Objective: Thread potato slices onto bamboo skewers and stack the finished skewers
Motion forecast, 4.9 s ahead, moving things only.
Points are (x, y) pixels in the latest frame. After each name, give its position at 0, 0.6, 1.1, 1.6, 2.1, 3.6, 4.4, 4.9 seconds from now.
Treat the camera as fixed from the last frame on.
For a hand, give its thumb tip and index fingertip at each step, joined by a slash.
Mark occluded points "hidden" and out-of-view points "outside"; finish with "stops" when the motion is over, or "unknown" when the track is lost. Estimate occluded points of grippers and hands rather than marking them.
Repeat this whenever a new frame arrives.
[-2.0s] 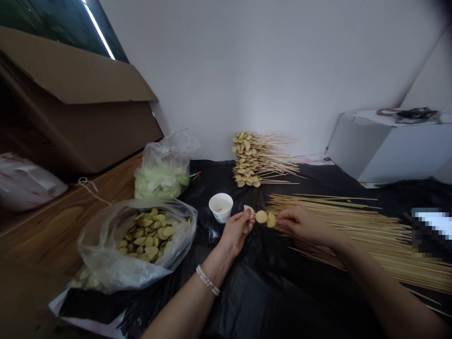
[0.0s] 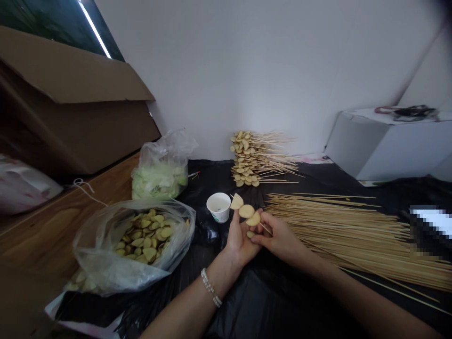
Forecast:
bamboo skewer loaded with potato slices: (254, 218) (269, 202) (272, 203) (282, 214) (279, 217) (277, 219) (274, 220) (273, 219)
small potato slice: (251, 234) (256, 220) (252, 212) (246, 208) stops
left hand: (242, 206)/(262, 209) (252, 208)/(261, 214) (252, 213)/(252, 210) (246, 211)/(246, 207) (246, 211)/(245, 208) (246, 211)/(245, 207) (249, 210)/(248, 209) (249, 209)/(248, 211)
right hand: (251, 238)/(260, 233) (262, 220)/(269, 214) (278, 209)/(283, 220) (290, 217)/(294, 227) (285, 220)/(292, 228) (285, 220)/(292, 230) (282, 221)/(290, 231) (283, 221)/(286, 230)

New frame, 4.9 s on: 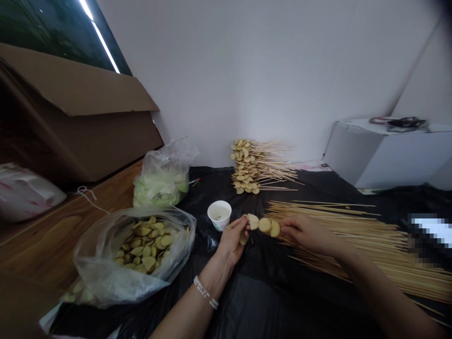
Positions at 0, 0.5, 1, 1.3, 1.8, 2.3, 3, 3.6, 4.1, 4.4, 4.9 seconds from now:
bamboo skewer loaded with potato slices: (273, 228) (273, 227) (282, 202) (282, 196) (255, 178) (254, 183) stops
bamboo skewer: hidden hidden hidden hidden hidden hidden hidden hidden (280, 214) (275, 219) (270, 219)
round potato slice: hidden hidden hidden hidden hidden hidden (245, 226) (251, 224) (256, 226) (255, 222) (251, 217)
small potato slice: hidden hidden hidden hidden hidden hidden hidden hidden (260, 233) (256, 233) (246, 232)
small potato slice: (246, 218) (245, 218) (259, 189) (259, 187) (237, 172) (237, 179) hidden hidden hidden hidden hidden
left hand: (249, 217)/(249, 219) (249, 215)/(249, 220) (250, 218)/(250, 216) (251, 221)/(250, 217) (250, 222)/(250, 216) (250, 222)/(250, 216) (246, 234)/(248, 208) (256, 228)/(255, 211) (255, 235)/(259, 211) (256, 223)/(257, 214) (253, 219)/(253, 216)
right hand: (283, 229)/(287, 239) (280, 229)/(287, 239) (287, 208)/(290, 209) (288, 200)/(288, 201) (260, 180)/(259, 181) (260, 184)/(258, 182) (293, 202)/(288, 204) (299, 212)/(298, 217) (285, 216)/(280, 216) (278, 221)/(273, 222) (279, 223)/(267, 217)

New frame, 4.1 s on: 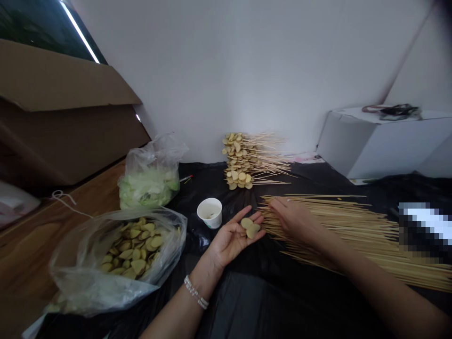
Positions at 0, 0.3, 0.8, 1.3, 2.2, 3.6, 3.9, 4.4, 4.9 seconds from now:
bamboo skewer: (272, 210) (266, 216) (262, 215) (264, 218) (265, 221) stops
round potato slice: (247, 223) (246, 220) (243, 215) (242, 216) (243, 220) (247, 223) (246, 217) (240, 217) (242, 218)
small potato slice: (252, 231) (248, 231) (238, 230) hidden hidden hidden hidden hidden hidden
left hand: (246, 233)/(251, 208) (247, 221)/(249, 212) (244, 217)/(244, 213) (243, 215)/(244, 214) (249, 218)/(249, 221) (256, 224)/(254, 227) (250, 219)/(250, 219) stops
right hand: (277, 211)/(272, 212) (270, 217)/(265, 218) (271, 219)/(259, 214) (272, 220)/(258, 213) (273, 224)/(263, 223) (270, 231)/(264, 233) (266, 224)/(264, 229) (272, 227)/(266, 231) (270, 226)/(266, 231)

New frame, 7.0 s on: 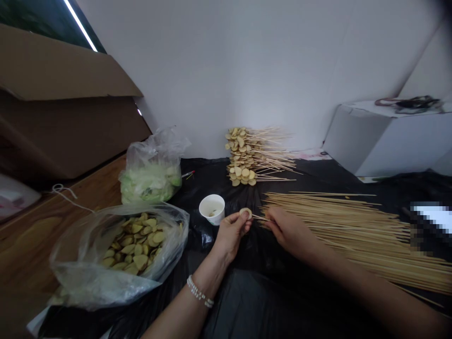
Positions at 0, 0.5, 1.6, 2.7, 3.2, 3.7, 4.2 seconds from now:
round potato slice: (246, 214) (249, 216) (246, 214) (261, 207) (257, 217) (259, 215) (264, 209)
small potato slice: hidden hidden hidden (247, 228) (254, 229) (254, 227) (255, 217)
left hand: (253, 213)/(252, 214) (255, 216)/(255, 217) (252, 213)/(251, 214) (247, 207)/(257, 212) (236, 206)/(261, 207) (236, 206)/(264, 210) (237, 206)/(265, 210)
right hand: (267, 221)/(268, 226) (267, 220)/(270, 230) (269, 222)/(270, 230) (268, 215)/(267, 224) (261, 230)/(264, 233) (262, 229)/(264, 230) (264, 220)/(264, 225)

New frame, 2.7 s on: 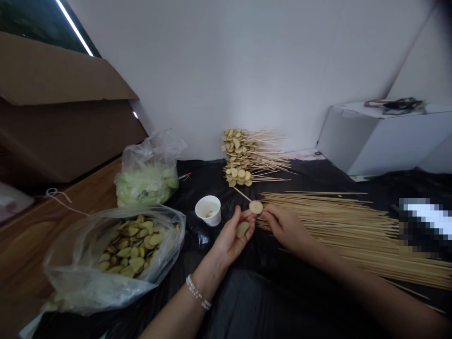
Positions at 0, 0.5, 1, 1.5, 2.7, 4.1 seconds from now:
bamboo skewer: (263, 212) (259, 221) (261, 218) (267, 214) (267, 215) (280, 217)
round potato slice: (256, 207) (252, 217) (254, 216) (259, 209) (259, 212) (272, 216)
small potato slice: (242, 229) (249, 229) (249, 228) (250, 217) (256, 219) (240, 210)
left hand: (242, 208)/(253, 213) (232, 207)/(256, 208) (232, 207)/(259, 210) (232, 207)/(259, 211) (249, 215)/(252, 216) (239, 213)/(239, 211)
right hand: (263, 215)/(262, 224) (257, 230)/(259, 233) (257, 229)/(259, 230) (259, 220)/(259, 225) (261, 220)/(269, 228) (283, 218)/(284, 226)

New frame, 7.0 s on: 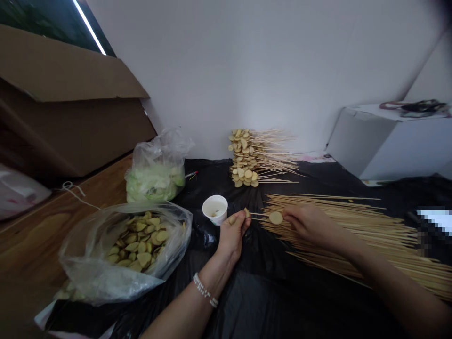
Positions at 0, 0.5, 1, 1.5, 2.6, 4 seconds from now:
bamboo skewer: (284, 218) (283, 218) (282, 220) (282, 219) (278, 223) (270, 227)
round potato slice: (275, 218) (275, 217) (274, 218) (273, 217) (270, 221) (262, 222)
left hand: (247, 211)/(247, 213) (248, 211)/(248, 213) (248, 211)/(248, 213) (248, 211)/(248, 213) (247, 211)/(248, 214) (258, 216)/(258, 220)
right hand: (285, 216)/(288, 225) (285, 216)/(287, 225) (283, 218)/(287, 226) (283, 217)/(287, 225) (280, 221)/(283, 229) (271, 225)/(273, 233)

